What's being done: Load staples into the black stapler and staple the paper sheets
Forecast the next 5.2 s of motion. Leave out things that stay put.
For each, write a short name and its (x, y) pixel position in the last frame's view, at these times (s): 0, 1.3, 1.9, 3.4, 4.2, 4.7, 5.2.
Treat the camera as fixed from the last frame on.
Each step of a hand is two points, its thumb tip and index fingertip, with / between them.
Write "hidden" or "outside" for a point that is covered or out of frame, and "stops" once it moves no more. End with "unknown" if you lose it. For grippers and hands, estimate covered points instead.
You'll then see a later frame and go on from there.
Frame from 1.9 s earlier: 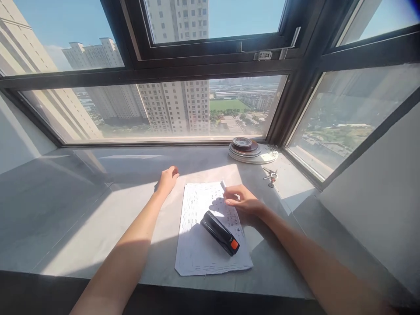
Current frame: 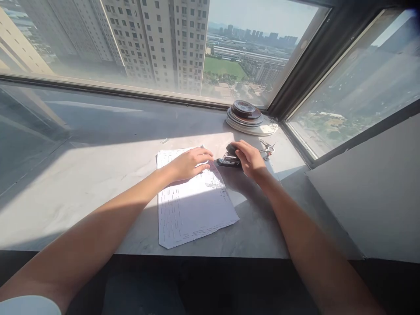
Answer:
black stapler with orange button: (231, 156) (226, 164) (229, 162) (227, 161) (228, 161) (227, 161) (223, 162)
handwritten white paper sheets: (194, 199) (187, 199) (195, 197) (196, 194) (198, 193) stops
left hand: (208, 166)/(214, 166) (207, 172)/(212, 175) (204, 175)/(219, 177) (202, 174)/(218, 173) (203, 174)/(220, 173) (206, 175)/(225, 174) (206, 176)/(219, 180)
right hand: (236, 149)/(229, 150) (222, 165)/(218, 160) (222, 163)/(220, 158) (227, 147)/(235, 162) (229, 144)/(238, 160) (226, 145)/(230, 162) (222, 148)/(224, 164)

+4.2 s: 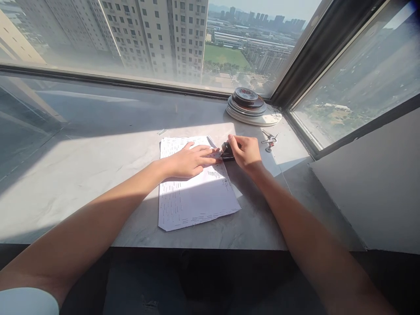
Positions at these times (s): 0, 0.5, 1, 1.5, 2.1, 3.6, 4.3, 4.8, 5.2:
black stapler with orange button: (228, 151) (227, 151) (222, 153) (216, 153) (222, 154) (203, 154) (204, 155) (205, 141) (213, 147)
left hand: (201, 166)/(220, 164) (205, 166)/(224, 166) (205, 168)/(218, 172) (214, 178)/(222, 175) (212, 177)/(216, 177) (192, 127)/(197, 136) (185, 118)/(196, 131) (193, 128)/(201, 134) (184, 127)/(187, 119)
right hand: (228, 133)/(238, 151) (225, 134)/(230, 153) (222, 137)/(223, 154) (214, 147)/(212, 150) (211, 150)/(211, 151) (216, 151)/(208, 153) (205, 162)/(199, 152) (215, 148)/(202, 148) (212, 154)/(214, 148)

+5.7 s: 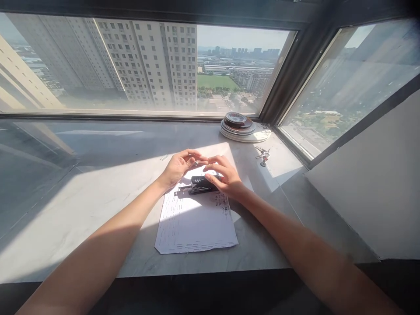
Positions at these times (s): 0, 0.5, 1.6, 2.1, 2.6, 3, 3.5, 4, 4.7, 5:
black stapler with orange button: (200, 185) (204, 185) (204, 185) (204, 185) (204, 185) (203, 182) (214, 171) (215, 171) (213, 173) (210, 176)
handwritten white paper sheets: (197, 213) (197, 213) (197, 213) (197, 213) (197, 213) (197, 213) (205, 193) stops
silver staple strip: (164, 157) (164, 157) (164, 157) (165, 157) (167, 156) (174, 161) (187, 169) hidden hidden hidden
silver staple strip: (200, 161) (201, 162) (201, 162) (231, 154) stops
left hand: (197, 159)/(200, 156) (201, 162)/(204, 156) (202, 164)/(205, 155) (168, 151)/(169, 149) (164, 157)/(168, 157) (181, 153)/(188, 154) (198, 170)/(199, 168) (198, 176)/(201, 173) (194, 174)/(199, 167) (196, 174)/(201, 168)
right hand: (206, 173)/(203, 173) (203, 174)/(196, 172) (205, 173)/(198, 171) (229, 157)/(225, 156) (233, 155)/(228, 153) (206, 185)/(201, 176) (214, 176)/(210, 166) (213, 176)/(210, 166) (212, 177)/(209, 168) (207, 182)/(204, 172)

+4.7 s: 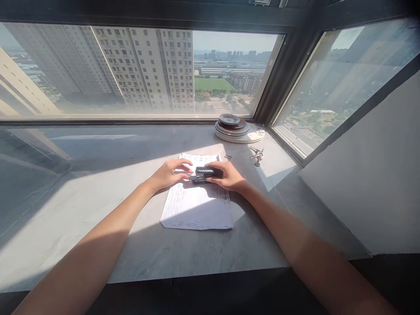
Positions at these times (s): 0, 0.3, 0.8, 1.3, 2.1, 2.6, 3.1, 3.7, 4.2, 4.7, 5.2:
black stapler with orange button: (207, 174) (204, 178) (236, 188) (241, 187) (180, 197) (218, 190) (213, 187) (202, 183) (199, 183) (199, 181) (201, 177)
handwritten white paper sheets: (198, 195) (198, 195) (221, 207) (232, 204) (171, 223) (210, 206) (206, 205) (200, 203) (196, 202) (196, 200) (202, 201)
left hand: (188, 176)/(193, 169) (190, 176)/(195, 170) (169, 149)/(161, 159) (152, 149)/(145, 159) (131, 145)/(127, 156) (178, 159)/(166, 168) (194, 183)/(195, 183) (163, 160)/(168, 162) (167, 161)/(173, 162) (166, 159)/(175, 160) (178, 170)/(188, 173)
right hand: (206, 179)/(203, 169) (201, 184)/(198, 174) (233, 190)/(228, 179) (219, 173)/(215, 163) (167, 181)/(159, 172) (207, 172)/(197, 167) (215, 195)/(210, 185) (202, 190)/(195, 180) (199, 188)/(193, 178) (199, 188)/(192, 177) (199, 184)/(196, 174)

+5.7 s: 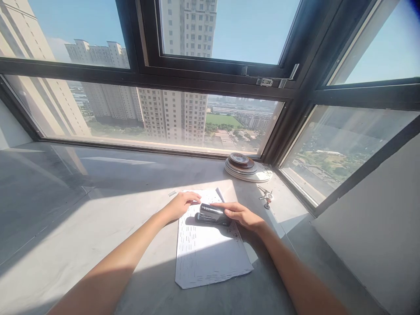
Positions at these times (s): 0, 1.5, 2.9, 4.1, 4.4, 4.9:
black stapler with orange button: (213, 214) (207, 198) (214, 210) (215, 201) stops
silver staple strip: hidden hidden (222, 192) (236, 193) stops
silver staple strip: (172, 193) hidden hidden (197, 197) hidden hidden
left hand: (192, 203)/(201, 206) (195, 186)/(201, 187) (182, 181)/(183, 181) (195, 192)/(202, 191) (198, 197)/(201, 198) (199, 202)/(202, 204)
right hand: (225, 211)/(211, 206) (218, 206)/(205, 202) (224, 196)/(220, 196) (213, 207)/(211, 196) stops

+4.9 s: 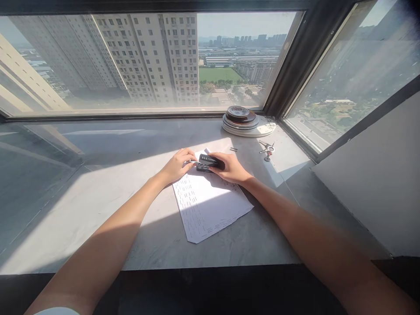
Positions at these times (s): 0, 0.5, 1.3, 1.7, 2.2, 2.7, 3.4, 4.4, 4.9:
black stapler with orange button: (210, 163) (211, 161) (206, 168) (224, 174) (243, 180) (188, 193) (221, 184) (240, 158) (250, 165)
handwritten white paper sheets: (209, 198) (209, 198) (209, 198) (222, 199) (238, 201) (185, 224) (217, 211) (215, 211) (217, 207)
left hand: (194, 163)/(198, 164) (190, 162)/(190, 159) (194, 166)/(191, 161) (180, 147)/(178, 153) (172, 142)/(169, 150) (150, 137)/(149, 145) (197, 157)/(194, 165) (202, 169)/(203, 172) (204, 180)/(211, 176)
right hand: (211, 168)/(206, 157) (212, 167)/(206, 156) (205, 177)/(200, 165) (224, 183)/(219, 171) (224, 159)/(224, 151) (174, 173)/(171, 162) (212, 161)/(208, 150) (240, 162)/(240, 157) (253, 169)/(252, 165)

